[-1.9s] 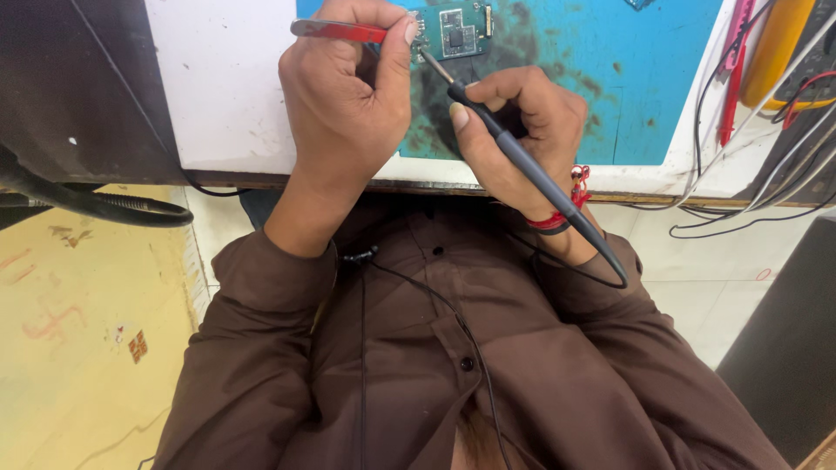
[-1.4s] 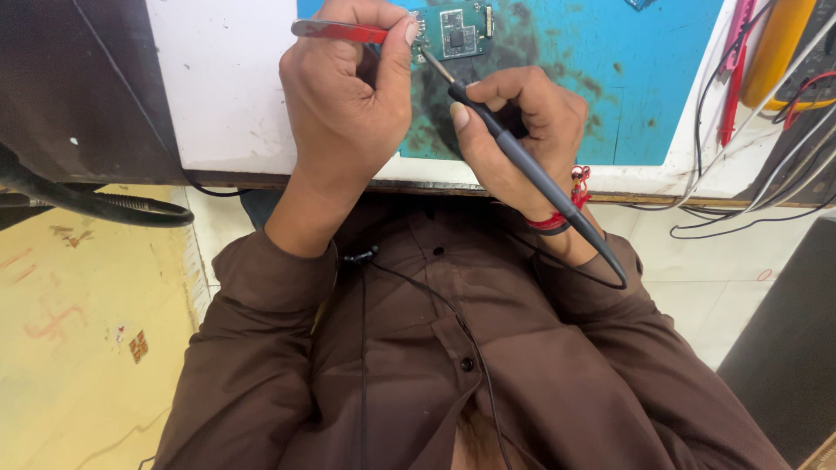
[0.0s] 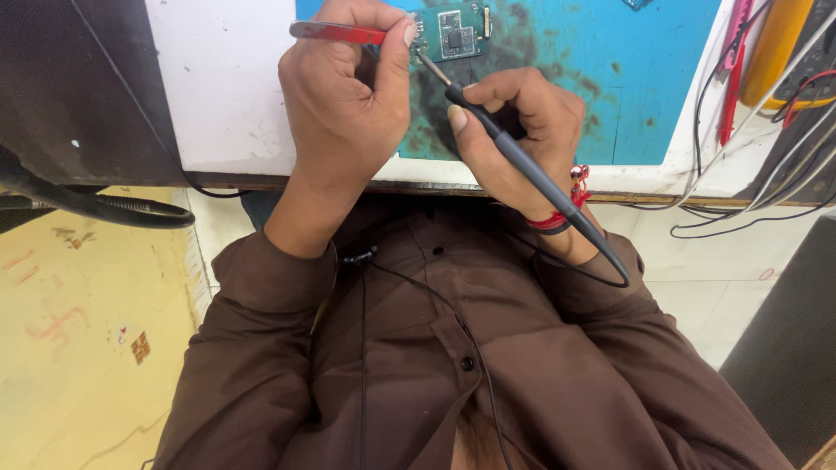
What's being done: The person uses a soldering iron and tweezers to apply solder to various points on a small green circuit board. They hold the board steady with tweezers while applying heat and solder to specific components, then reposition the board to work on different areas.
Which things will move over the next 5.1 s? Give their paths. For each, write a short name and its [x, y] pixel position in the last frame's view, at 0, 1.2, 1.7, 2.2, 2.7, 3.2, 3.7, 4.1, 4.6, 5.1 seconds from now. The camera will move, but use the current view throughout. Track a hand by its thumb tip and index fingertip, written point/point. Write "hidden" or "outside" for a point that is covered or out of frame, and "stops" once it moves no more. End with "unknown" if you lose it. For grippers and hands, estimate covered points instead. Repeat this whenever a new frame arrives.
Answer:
red tweezers: [350, 34] [331, 36] [336, 37] [339, 38] [335, 60] [354, 63] [368, 73] stops
grey and black soldering iron: [517, 157] [486, 102] [503, 132] [518, 135] [532, 137] [531, 145] [547, 168] [541, 171] stops
small green circuit board: [430, 35] [433, 42] [472, 39] [469, 59] [466, 78] [442, 71] stops
left hand: [408, 20]/[400, 31] [389, 21]/[382, 20] [391, 24]/[385, 31] [391, 23]/[388, 30] [395, 51]/[381, 49] [410, 50]/[397, 47] [424, 58]/[407, 55] [426, 63]/[409, 61] stops
right hand: [459, 110]/[476, 97] [479, 73]/[484, 18] [465, 108]/[499, 54] unknown

